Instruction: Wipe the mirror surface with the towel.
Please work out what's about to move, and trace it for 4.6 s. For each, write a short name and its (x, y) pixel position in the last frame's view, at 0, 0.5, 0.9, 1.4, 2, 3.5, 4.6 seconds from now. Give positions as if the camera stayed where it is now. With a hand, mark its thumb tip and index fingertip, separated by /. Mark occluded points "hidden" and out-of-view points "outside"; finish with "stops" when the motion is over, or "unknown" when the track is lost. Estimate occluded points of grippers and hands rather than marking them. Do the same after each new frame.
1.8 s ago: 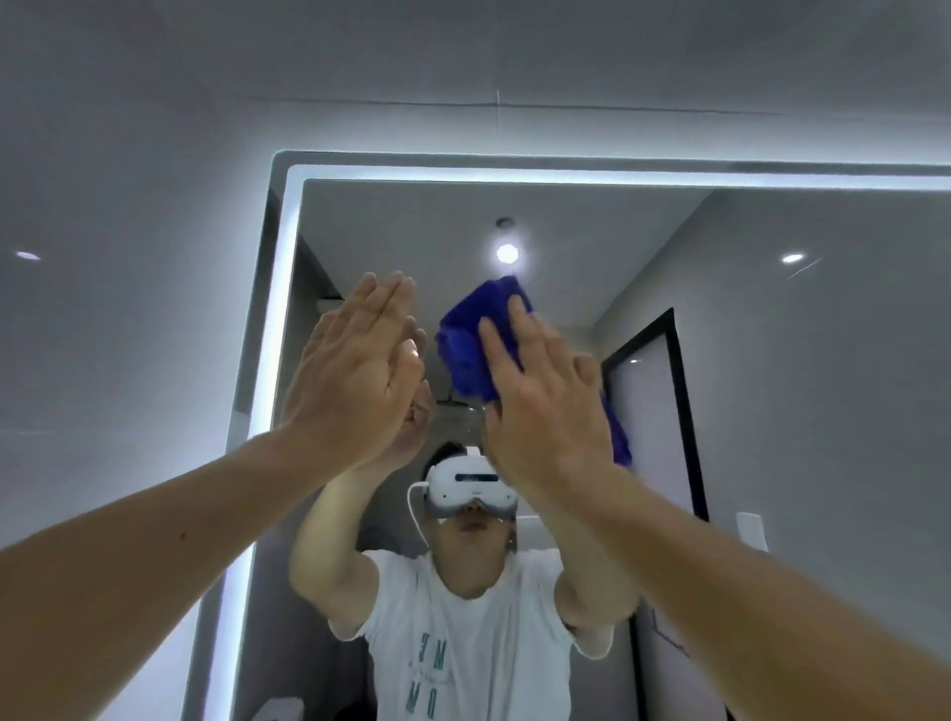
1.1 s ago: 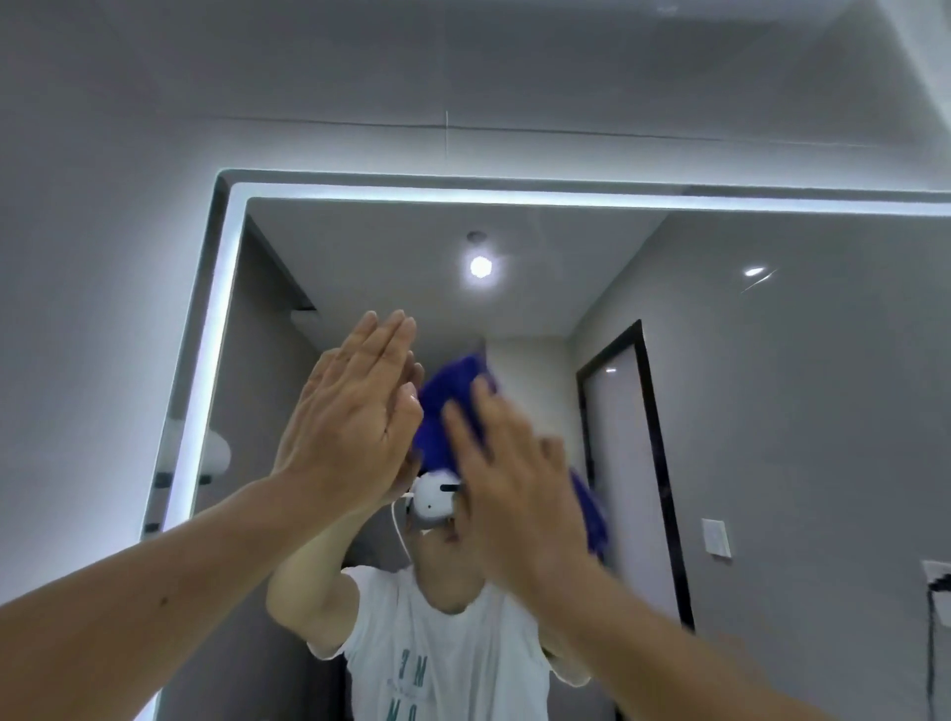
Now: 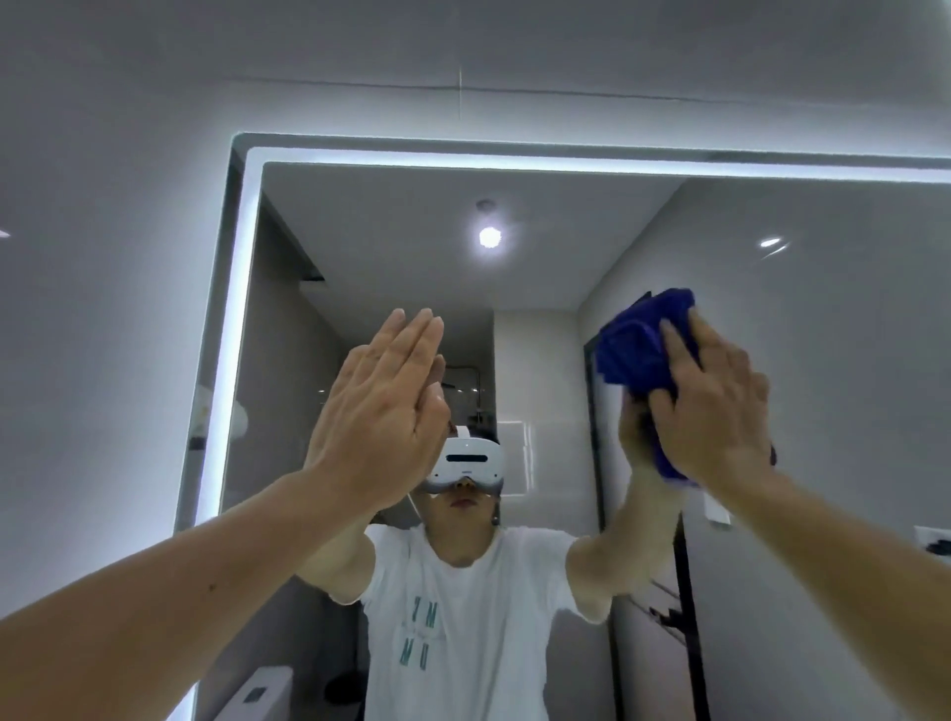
blue towel: (672, 375) (434, 626) (385, 379) (321, 433) outside outside (553, 588)
left hand: (434, 385)/(433, 318) (319, 455)/(325, 387) (177, 459)/(176, 383) (111, 503)/(113, 422) (132, 630)/(140, 536) (337, 605)/(325, 518) (427, 508)/(414, 427)
right hand: (656, 377)/(669, 329) (439, 692)/(377, 646) (353, 404)/(359, 335) (324, 468)/(282, 408) outside outside (530, 634)/(519, 557)

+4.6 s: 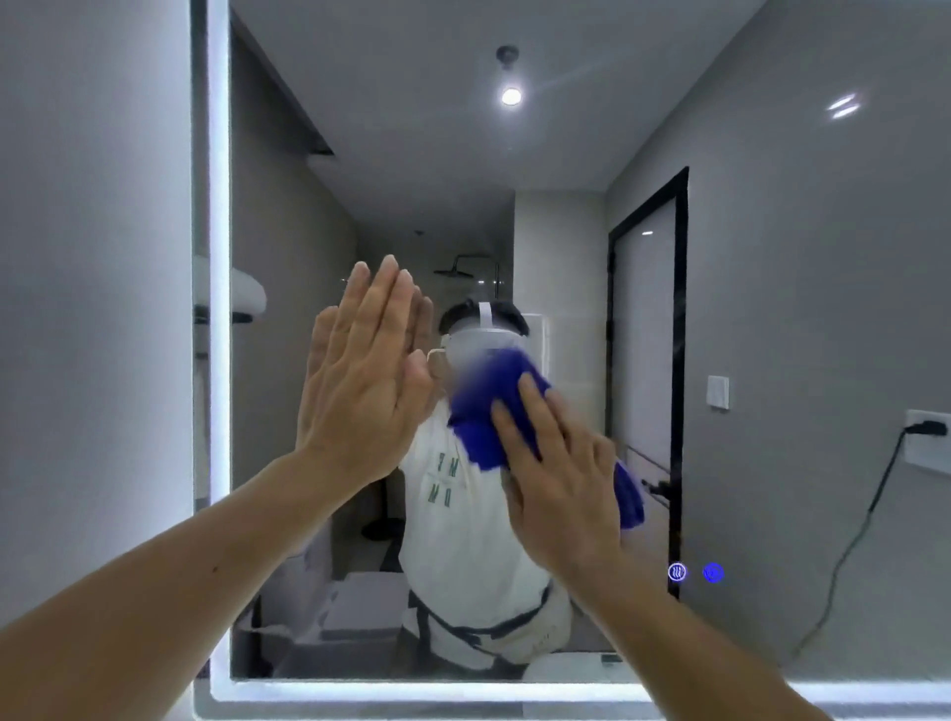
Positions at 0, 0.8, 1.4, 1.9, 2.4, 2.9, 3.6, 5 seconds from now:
blue towel: (532, 431) (450, 451) (576, 486) (675, 448) (704, 203) (728, 111) (605, 47) (550, 200)
left hand: (412, 351)/(400, 277) (393, 293)/(382, 210) (557, 329)/(550, 252) (608, 349)/(597, 275) (538, 284)/(523, 210) (523, 227)/(528, 142) (514, 109)/(502, 5) (499, 214)/(489, 129)
right hand: (510, 468)/(502, 403) (449, 489)/(393, 448) (567, 517)/(531, 474) (633, 471)/(658, 406) (657, 218)/(707, 140) (700, 112)/(755, 24) (578, 55)/outside (515, 239)/(505, 161)

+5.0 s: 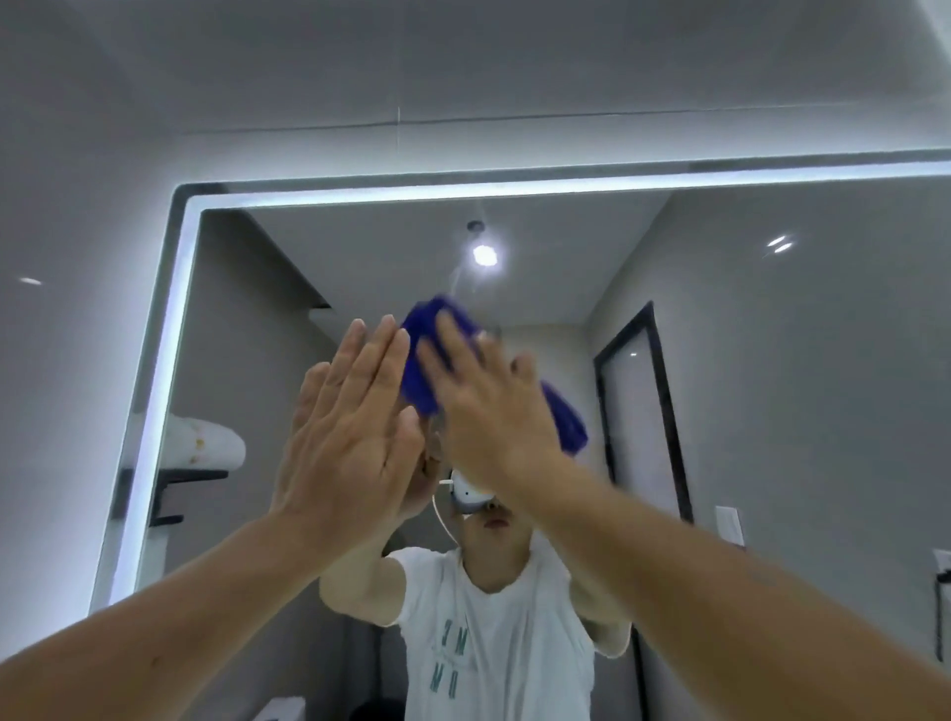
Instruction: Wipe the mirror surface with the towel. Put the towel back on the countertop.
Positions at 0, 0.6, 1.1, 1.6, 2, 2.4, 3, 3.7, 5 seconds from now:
blue towel: (478, 375) (508, 505) (568, 519) outside outside outside outside outside outside
left hand: (406, 408)/(397, 329) (394, 486)/(386, 403) (365, 610)/(357, 518) outside/(445, 633) outside/(545, 690) outside outside outside outside
right hand: (448, 412)/(431, 344) (483, 544)/(462, 472) (541, 542)/(528, 484) outside outside outside outside outside outside

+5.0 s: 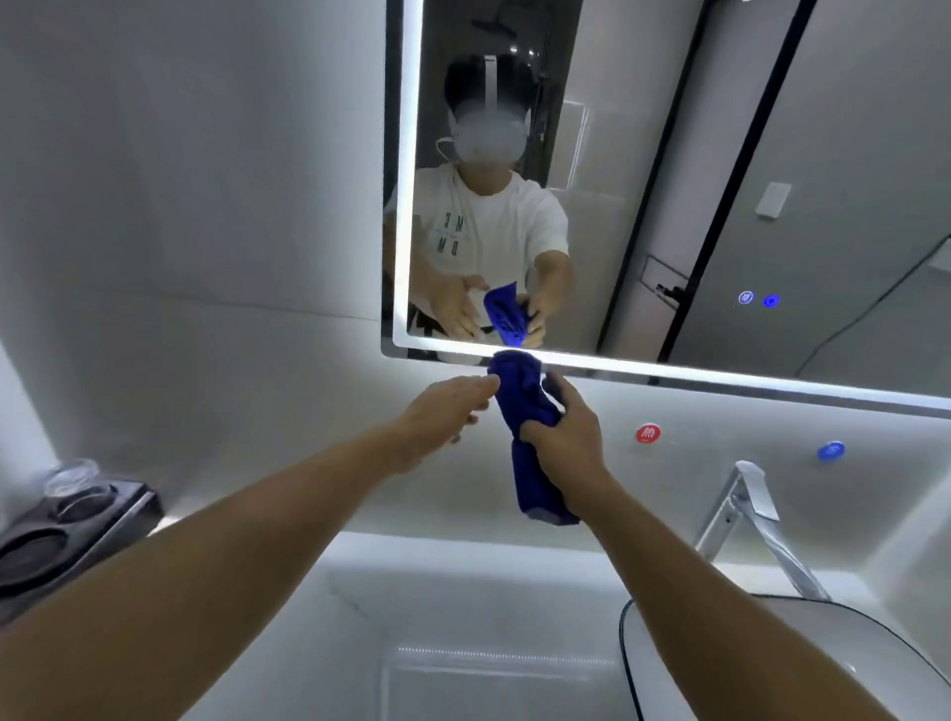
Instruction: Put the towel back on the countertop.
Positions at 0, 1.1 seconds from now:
blue towel: (532, 434) outside
left hand: (492, 380)/(496, 397) outside/(492, 703)
right hand: (523, 430)/(541, 372) outside

